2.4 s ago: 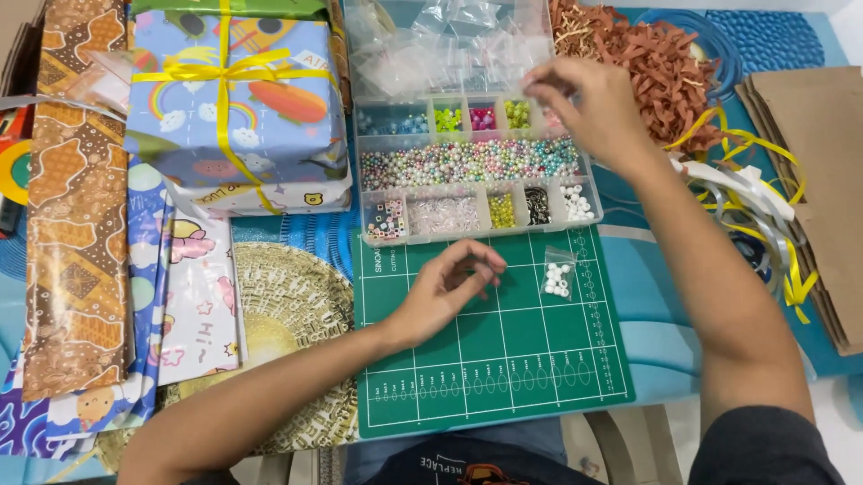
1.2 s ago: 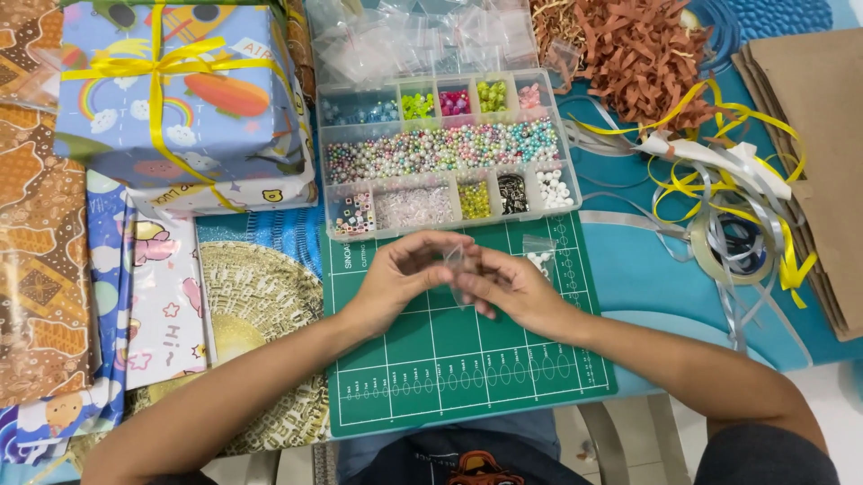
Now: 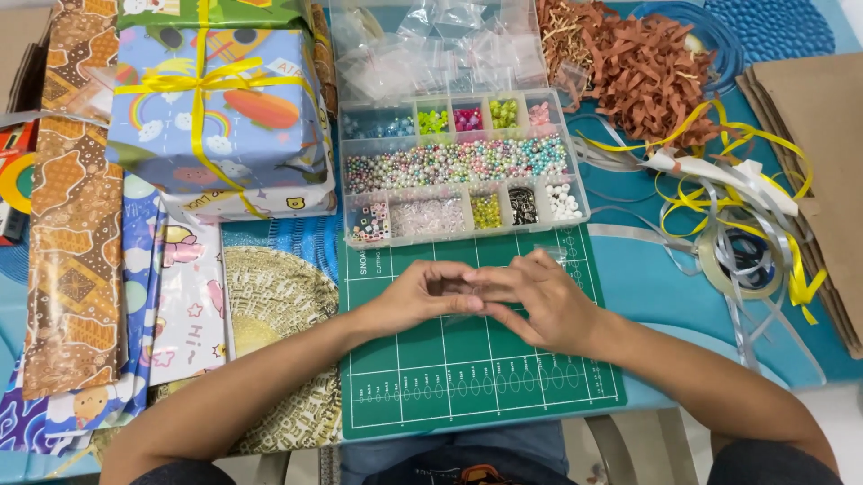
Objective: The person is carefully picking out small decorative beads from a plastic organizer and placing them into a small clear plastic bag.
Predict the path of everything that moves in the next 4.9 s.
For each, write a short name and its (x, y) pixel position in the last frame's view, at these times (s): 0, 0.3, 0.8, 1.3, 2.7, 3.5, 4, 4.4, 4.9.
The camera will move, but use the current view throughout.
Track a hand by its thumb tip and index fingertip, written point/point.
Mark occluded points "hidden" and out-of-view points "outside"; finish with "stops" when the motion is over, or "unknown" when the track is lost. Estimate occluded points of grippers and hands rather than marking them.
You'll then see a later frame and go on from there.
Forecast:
small clear plastic zip bag: (465, 286) (469, 297) (489, 277) (499, 265) stops
left hand: (486, 309)/(495, 286) (474, 291)/(491, 276) (483, 257)/(514, 259) (494, 238)/(528, 247) (483, 232)/(514, 239) (487, 237)/(515, 238) (486, 231)/(520, 244) stops
right hand: (483, 303)/(469, 272) (480, 300)/(480, 262) (565, 149)/(568, 142) (549, 160)/(554, 150) (508, 224)/(500, 202) (499, 251)/(502, 245) (570, 152)/(565, 150) (530, 155)/(531, 142) (527, 155)/(529, 149)

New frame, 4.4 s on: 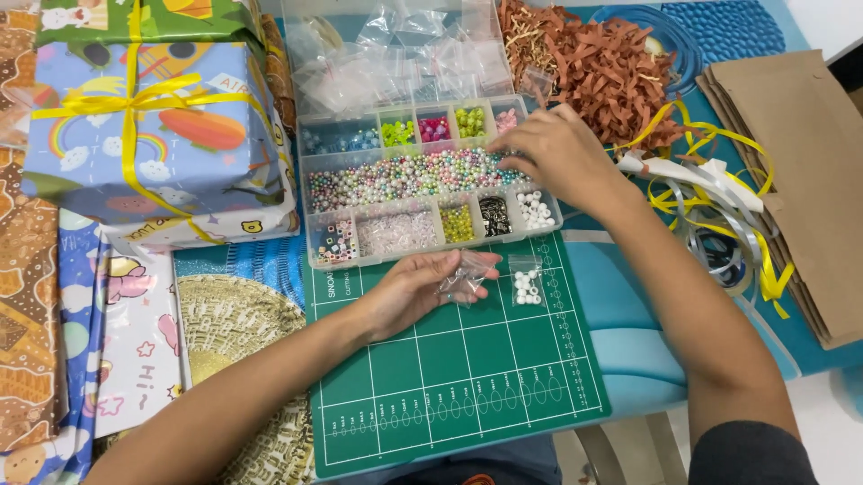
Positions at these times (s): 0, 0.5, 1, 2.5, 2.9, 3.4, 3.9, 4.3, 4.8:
small clear plastic zip bag: (465, 278) (465, 280) (467, 279) (467, 279) (467, 281) (465, 281) (473, 289) (470, 286) (430, 236)
left hand: (455, 249)/(492, 260) (456, 252)/(495, 259) (461, 255)/(492, 264) (458, 256)/(491, 262) (457, 256)/(490, 260) (458, 257)/(491, 262) (469, 274)/(498, 272) (465, 270)/(495, 272) (410, 213)/(459, 203)
right hand: (497, 166)/(498, 152) (495, 165)/(496, 159) (491, 248)/(486, 244) (490, 254)/(484, 239) (456, 359)/(446, 356) (471, 347)/(468, 347) (487, 324)/(480, 320) (489, 270)/(485, 259) (457, 288)/(446, 274)

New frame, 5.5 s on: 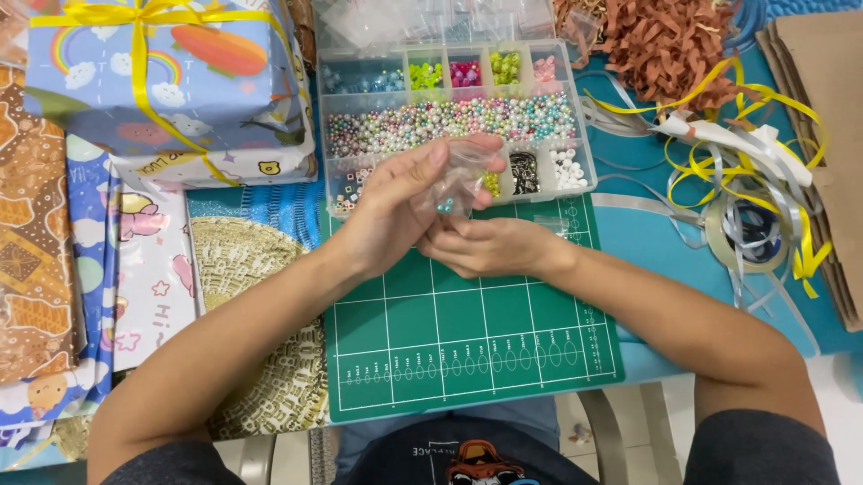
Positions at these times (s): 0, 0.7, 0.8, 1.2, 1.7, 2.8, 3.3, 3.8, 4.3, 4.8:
small clear plastic zip bag: (457, 181) (520, 313) (505, 274) (487, 239) (488, 238) (491, 238) (501, 242) (495, 244) (517, 293) (504, 257)
left hand: (441, 148)/(489, 140) (525, 293)/(558, 298) (504, 249)/(537, 255) (481, 210)/(518, 217) (481, 207)/(518, 216) (486, 211)/(517, 217) (496, 224)/(523, 224) (495, 217)/(529, 225) (521, 279)/(559, 280) (501, 236)/(539, 233)
right hand: (431, 243)/(429, 231) (524, 208)/(522, 206) (534, 204)/(532, 203) (544, 191)/(550, 210) (538, 232)/(544, 237) (522, 293)/(514, 295) (521, 225)/(525, 210) (584, 120)/(584, 114) (510, 167)/(466, 178) (510, 212)/(469, 266)

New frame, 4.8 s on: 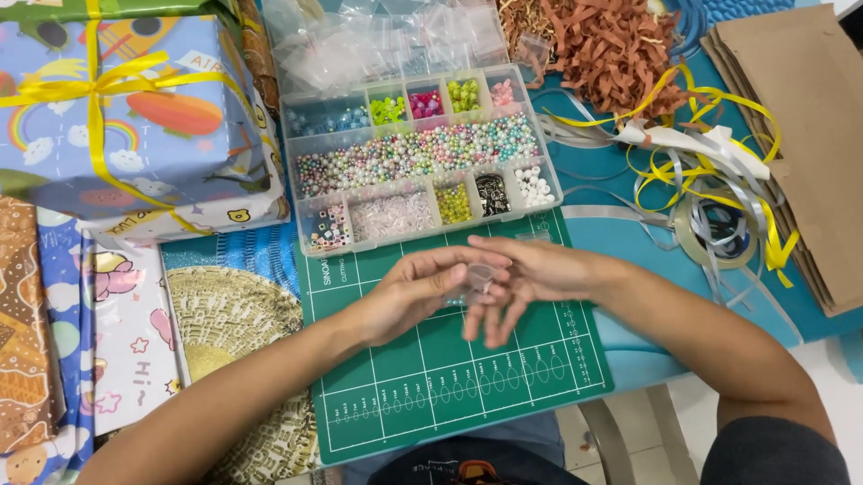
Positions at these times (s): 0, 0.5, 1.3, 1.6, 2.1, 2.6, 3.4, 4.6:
pinch of small teal beads: hidden hidden hidden hidden hidden (496, 215) (487, 248) (483, 248)
right hand: (474, 239)/(443, 295) (520, 145)/(511, 140) (505, 143)/(501, 135) (512, 157)/(508, 154) (503, 151)/(500, 146) (493, 223)/(488, 211) (484, 253)/(480, 242) (479, 251)/(475, 243)

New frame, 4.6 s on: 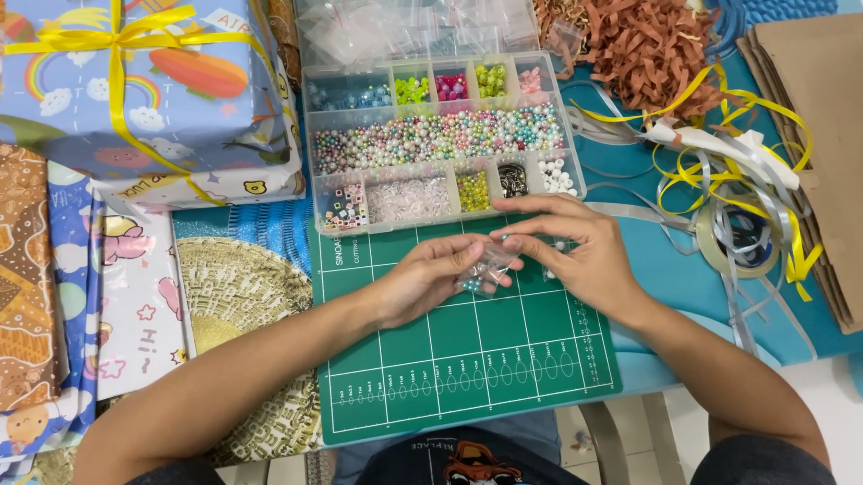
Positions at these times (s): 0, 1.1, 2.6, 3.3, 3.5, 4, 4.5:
right hand: (500, 241)/(497, 233) (507, 238)/(500, 206) (521, 138)/(526, 130) (518, 241)/(509, 235) (515, 241)/(503, 236) (519, 242)/(511, 208) (514, 241)/(509, 216)

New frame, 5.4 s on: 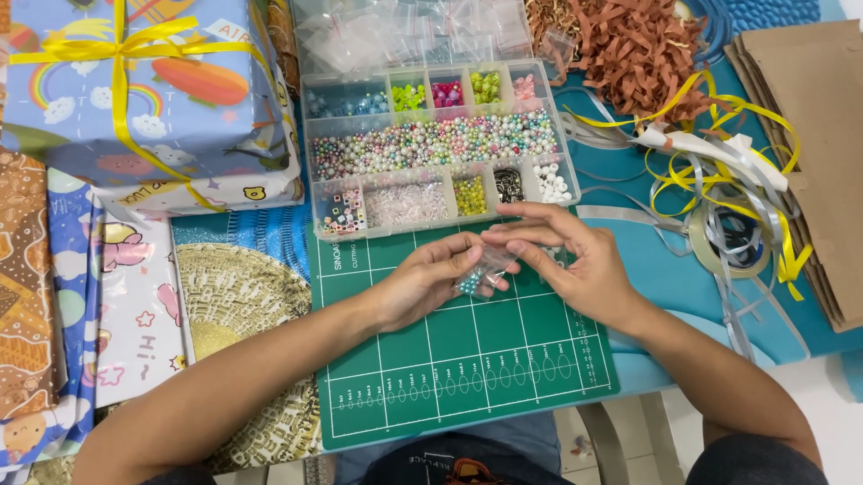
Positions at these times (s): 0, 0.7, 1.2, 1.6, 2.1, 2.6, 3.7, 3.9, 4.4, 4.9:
right hand: (513, 244)/(501, 209) (541, 117)/(541, 115) (556, 110)/(532, 115) (540, 134)/(532, 129) (529, 139)/(526, 128) (521, 143)/(526, 129) (535, 128)/(530, 120) (519, 186)/(507, 197) (494, 239)/(481, 234) (495, 241)/(478, 236)

